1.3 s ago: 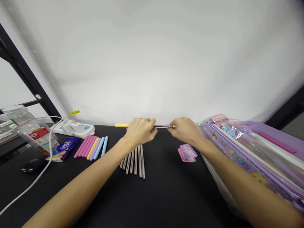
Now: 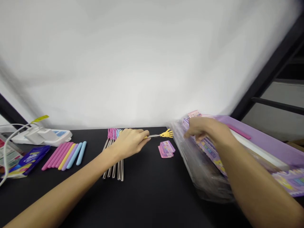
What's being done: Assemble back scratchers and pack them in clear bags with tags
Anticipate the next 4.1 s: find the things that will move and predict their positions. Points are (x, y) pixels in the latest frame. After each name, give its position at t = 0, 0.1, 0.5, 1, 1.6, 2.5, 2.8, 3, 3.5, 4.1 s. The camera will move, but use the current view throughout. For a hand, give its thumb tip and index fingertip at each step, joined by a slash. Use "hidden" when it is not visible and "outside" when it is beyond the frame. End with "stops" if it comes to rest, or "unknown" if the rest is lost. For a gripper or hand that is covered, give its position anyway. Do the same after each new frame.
yellow back scratcher: (153, 136) (154, 137) (153, 138) (151, 131) (143, 130) (143, 134) (143, 132) (142, 131) (145, 125) (153, 118)
clear plastic bag: hidden hidden hidden (174, 125) (155, 121) (164, 118) (167, 120) (167, 118) (163, 118) (162, 115)
left hand: (148, 138)/(145, 139) (150, 140)/(146, 141) (149, 140)/(145, 141) (145, 135)/(144, 136) (138, 133)/(137, 135) (138, 135)/(139, 136) (138, 134)/(137, 134) (139, 134)/(137, 134) (142, 130)/(141, 130) (145, 133)/(146, 132)
right hand: (186, 137)/(191, 138) (186, 140)/(189, 140) (187, 139)/(189, 140) (170, 124)/(171, 125) (166, 127)/(163, 109) (163, 111)/(166, 113) (162, 109)/(164, 112) (162, 108)/(164, 111) (162, 108)/(164, 110) (156, 113)/(155, 113)

